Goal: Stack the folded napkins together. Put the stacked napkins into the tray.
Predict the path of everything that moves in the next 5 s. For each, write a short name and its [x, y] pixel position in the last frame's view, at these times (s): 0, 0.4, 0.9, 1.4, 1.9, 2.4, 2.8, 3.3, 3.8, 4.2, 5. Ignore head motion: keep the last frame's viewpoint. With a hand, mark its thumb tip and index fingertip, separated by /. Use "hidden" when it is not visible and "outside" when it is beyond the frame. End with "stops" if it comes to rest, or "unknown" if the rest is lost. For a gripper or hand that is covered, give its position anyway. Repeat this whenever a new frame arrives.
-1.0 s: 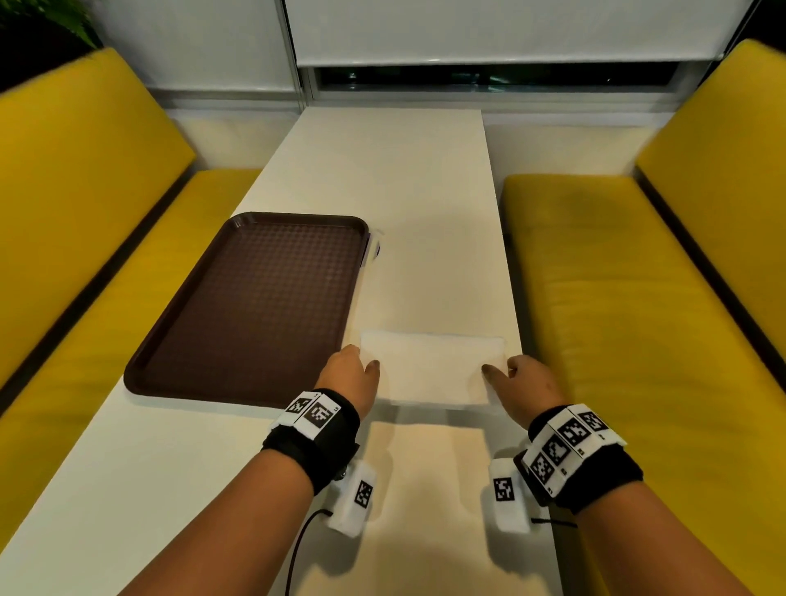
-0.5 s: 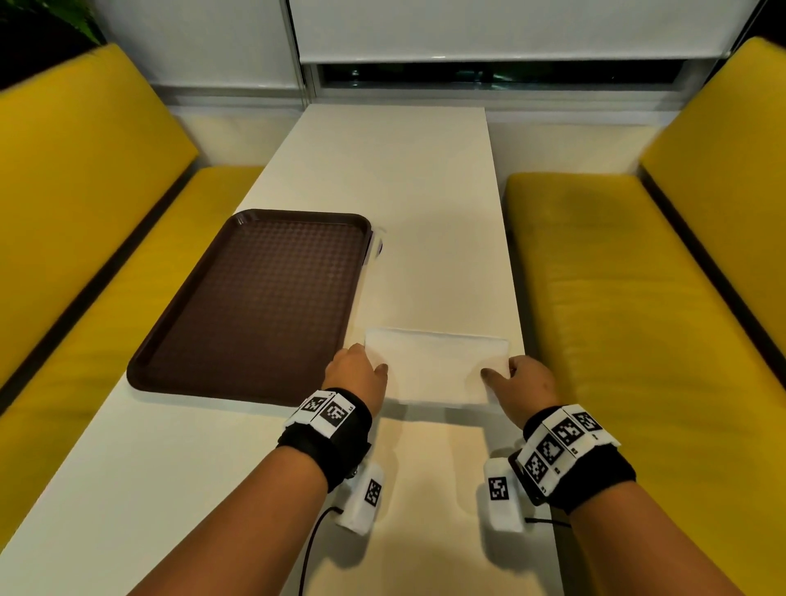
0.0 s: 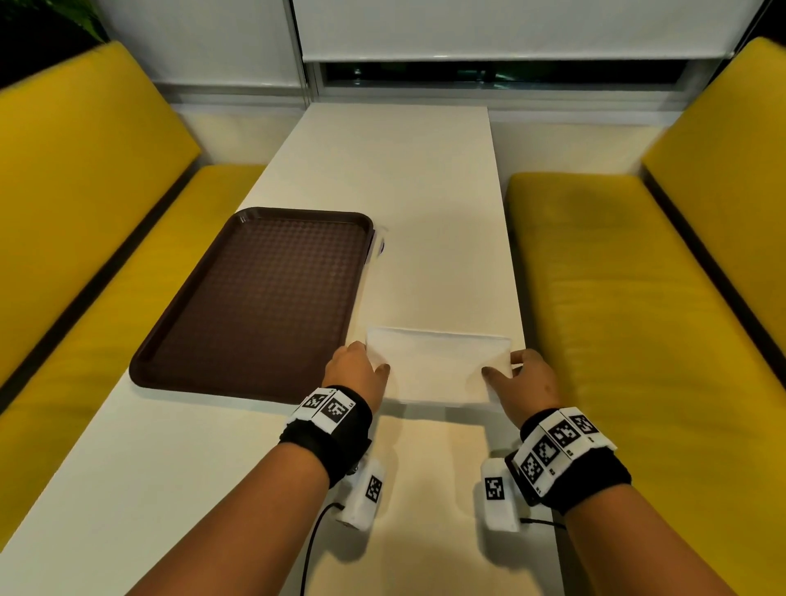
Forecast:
stack of folded white napkins: [438, 365] [439, 366] [438, 365] [438, 366] [437, 363] [439, 365] [438, 346] [310, 338] [150, 328] [164, 377] [242, 336]
left hand: [384, 360]/[361, 349] [384, 361]/[363, 353] [385, 363]/[365, 356] [386, 364]/[365, 358] [385, 363]/[364, 357] [385, 363]/[365, 357] [390, 338]/[381, 365] [201, 346]/[291, 343] [14, 334]/[138, 340] [105, 364]/[149, 364] [208, 326]/[201, 327]
right hand: [485, 366]/[506, 360] [486, 365]/[507, 358] [480, 367]/[497, 382] [481, 360]/[499, 375] [477, 347]/[492, 351] [471, 354]/[480, 353] [471, 326]/[474, 314] [340, 313]/[347, 292] [178, 307]/[204, 297] [208, 359]/[230, 356] [278, 334]/[290, 343]

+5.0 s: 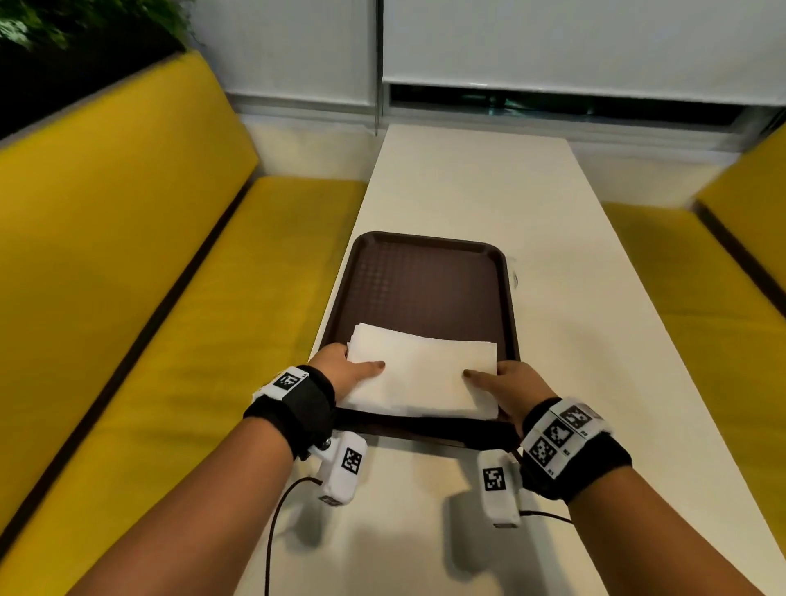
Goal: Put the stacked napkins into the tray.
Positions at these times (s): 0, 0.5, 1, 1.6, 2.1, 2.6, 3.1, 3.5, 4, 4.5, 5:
stack of folded white napkins: [421, 375] [419, 377] [413, 378] [406, 382] [419, 384] [419, 386] [417, 386] [413, 385] [416, 385] [414, 364] [414, 365]
left hand: [385, 363]/[363, 361] [364, 344]/[359, 347] [359, 425]/[336, 367] [356, 411]/[351, 380] [349, 359]/[362, 369] [359, 321]/[355, 315] [367, 333]/[372, 339] [338, 334]/[339, 344] [348, 353]/[347, 385] [354, 341]/[349, 363] [363, 393]/[362, 344]
right hand: [461, 374]/[469, 383] [471, 360]/[482, 376] [408, 332]/[416, 343] [387, 353]/[403, 351] [481, 349]/[493, 374] [480, 358]/[483, 379] [410, 423]/[415, 361] [423, 385]/[451, 349] [466, 375]/[481, 392] [461, 358]/[465, 365] [461, 401]/[447, 360]

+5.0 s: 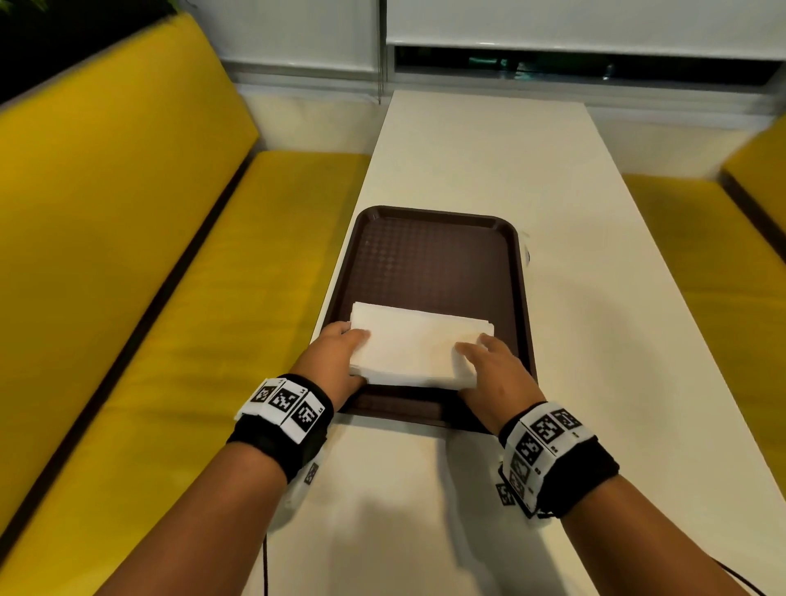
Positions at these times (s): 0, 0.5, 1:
left hand: [366, 375]/[365, 324] [402, 337]/[395, 298] [399, 349]/[373, 307]
right hand: [469, 383]/[455, 340] [419, 338]/[437, 305] [433, 346]/[467, 316]

